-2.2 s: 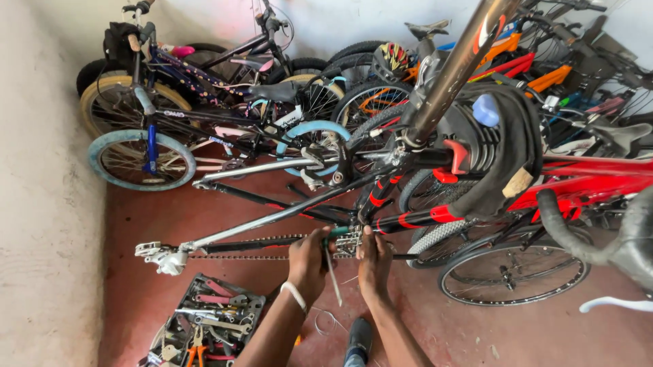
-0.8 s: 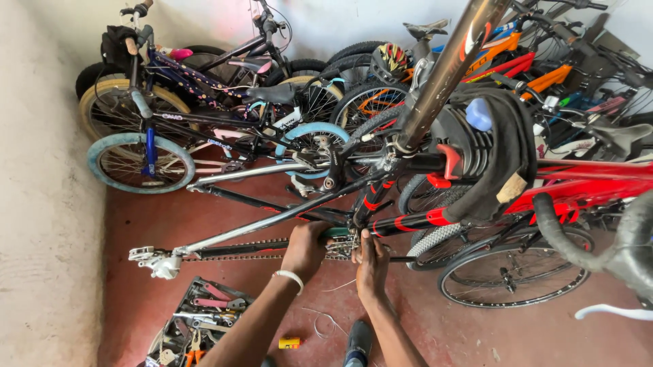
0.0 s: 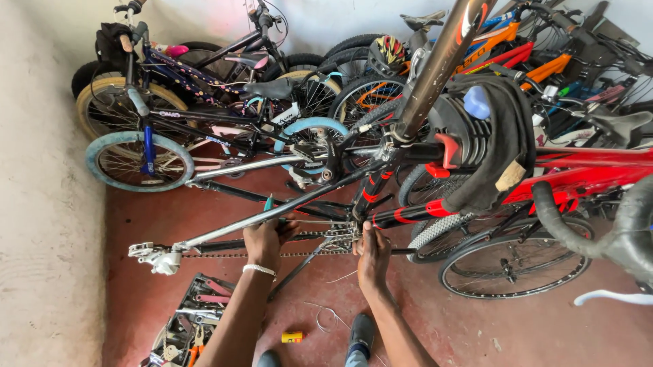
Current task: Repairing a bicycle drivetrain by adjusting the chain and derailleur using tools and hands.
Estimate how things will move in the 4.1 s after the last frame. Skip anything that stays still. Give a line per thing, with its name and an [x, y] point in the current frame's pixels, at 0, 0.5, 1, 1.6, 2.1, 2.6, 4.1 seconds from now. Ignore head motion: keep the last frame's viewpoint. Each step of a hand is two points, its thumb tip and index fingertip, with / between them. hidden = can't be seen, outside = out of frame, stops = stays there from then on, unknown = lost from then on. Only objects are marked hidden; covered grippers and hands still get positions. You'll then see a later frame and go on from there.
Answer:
teal-handled T hex wrench: [284, 219] [284, 226] [277, 227] [276, 232] [283, 233] [278, 237] [276, 231]
left hand: [272, 215]/[277, 210] [275, 218]/[279, 224] [274, 213]/[276, 222] [270, 224]/[270, 232] [276, 222]/[279, 247] [271, 223]/[272, 239] [281, 243]/[277, 224]

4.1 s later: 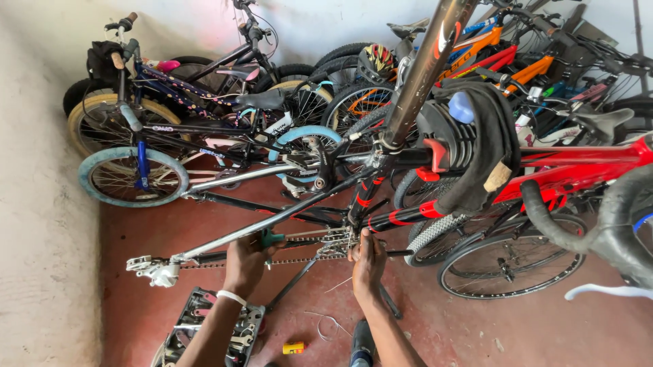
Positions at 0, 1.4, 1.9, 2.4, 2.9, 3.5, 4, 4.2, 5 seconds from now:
teal-handled T hex wrench: [273, 239] [299, 250] [322, 241] [320, 243] [328, 229] [322, 246] stops
left hand: [279, 251]/[274, 232] [294, 230]/[298, 232] [316, 223]/[330, 227] [317, 229]/[328, 230] [325, 225]/[338, 228] [323, 230]/[337, 231] [326, 226]/[340, 228] [323, 221]/[334, 220] [326, 227]/[330, 229]

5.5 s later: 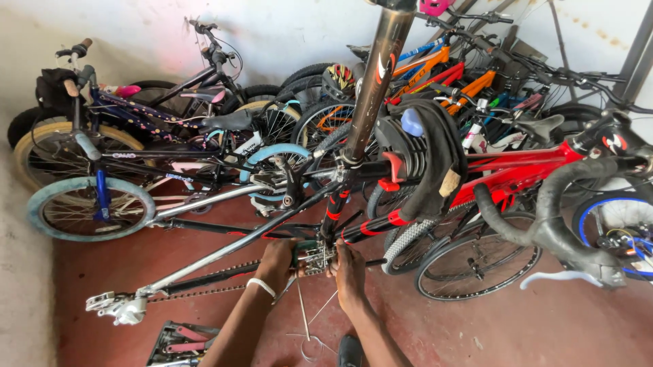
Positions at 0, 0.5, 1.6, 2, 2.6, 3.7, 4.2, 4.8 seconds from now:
left hand: [295, 239]/[304, 243] [306, 269]/[311, 254] [301, 252]/[305, 238] [294, 239]/[298, 237] [299, 238]/[296, 244] [308, 227]/[305, 238] [314, 225]/[300, 245] [314, 273]/[305, 244]

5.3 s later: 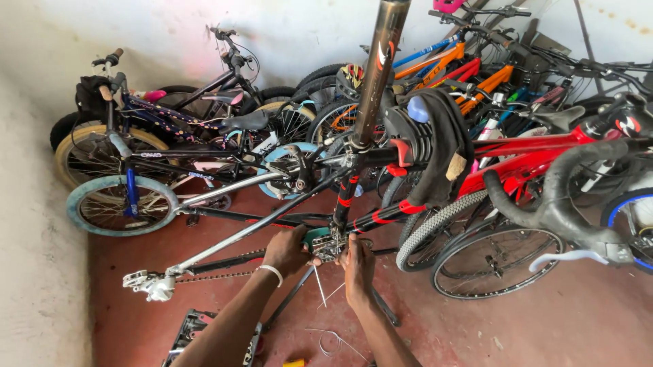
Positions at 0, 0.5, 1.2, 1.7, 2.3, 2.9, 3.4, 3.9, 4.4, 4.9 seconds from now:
teal-handled T hex wrench: [313, 250] [316, 235] [306, 242] [305, 245] [307, 250] [309, 245] [314, 246] [313, 243] [313, 246] [312, 248]
left hand: [312, 259]/[304, 246] [313, 242]/[303, 241] [314, 238]/[307, 229] [306, 232]/[302, 229] [307, 231]/[305, 232] [310, 228]/[306, 234] [315, 228]/[317, 230] [313, 233]/[312, 233] [326, 243]/[316, 230] [319, 259]/[316, 242]
right hand: [355, 237]/[352, 257] [358, 236]/[358, 258] [362, 232]/[361, 261] [348, 241]/[347, 263] [350, 240]/[349, 264] [350, 242]/[350, 265] [350, 242]/[351, 268] [348, 242]/[348, 266] [347, 245]/[346, 269] [347, 248]/[347, 269]

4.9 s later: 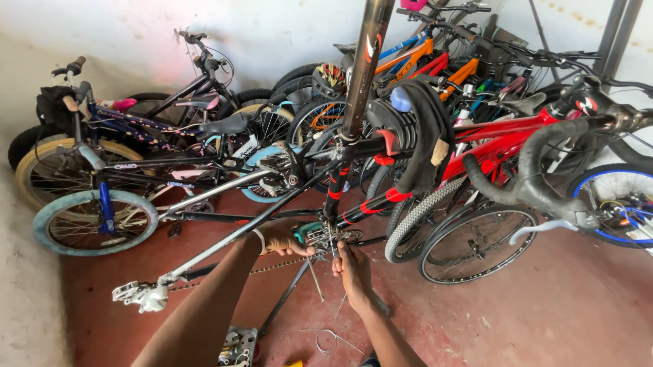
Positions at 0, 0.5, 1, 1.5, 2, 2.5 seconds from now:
teal-handled T hex wrench: [306, 247] [308, 249] [311, 247] [310, 251] [280, 260] [313, 294]
small dark hand tool: hidden hidden hidden [348, 269] [335, 274] [322, 322]
left hand: [314, 256]/[310, 240] [312, 261]/[299, 229] [317, 258]/[297, 233] [311, 255]/[298, 233] [285, 249]/[277, 250] [314, 300]/[312, 300]
right hand: [341, 244]/[342, 264] [342, 244]/[341, 261] [342, 248]/[341, 263] [336, 258]/[333, 272] [325, 283]/[337, 289] [324, 307]/[318, 322]

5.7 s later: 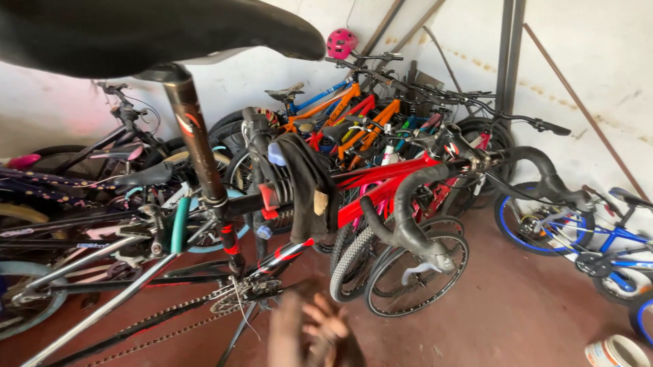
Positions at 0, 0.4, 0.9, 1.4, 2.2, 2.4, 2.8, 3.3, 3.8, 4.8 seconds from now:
coiled thin metal cable: outside outside outside outside outside outside outside outside [296, 281] [307, 344]
small dark hand tool: hidden [352, 281] [370, 254] [369, 287] [368, 330] [368, 339] outside hidden hidden outside
left hand: [333, 319]/[320, 287] [340, 284]/[336, 269] [309, 199]/[294, 179] [303, 189]/[272, 139] [310, 176]/[271, 135] [323, 178]/[302, 149] [300, 340]/[311, 336] [298, 364]/[314, 341] [301, 360]/[309, 349] outside
right hand: [358, 332]/[327, 293] [355, 287]/[348, 265] [349, 238]/[333, 234] [311, 172]/[308, 145] [343, 268]/[349, 230] [355, 336]/[343, 324] outside [334, 344]/[327, 335] [331, 330]/[323, 324] outside

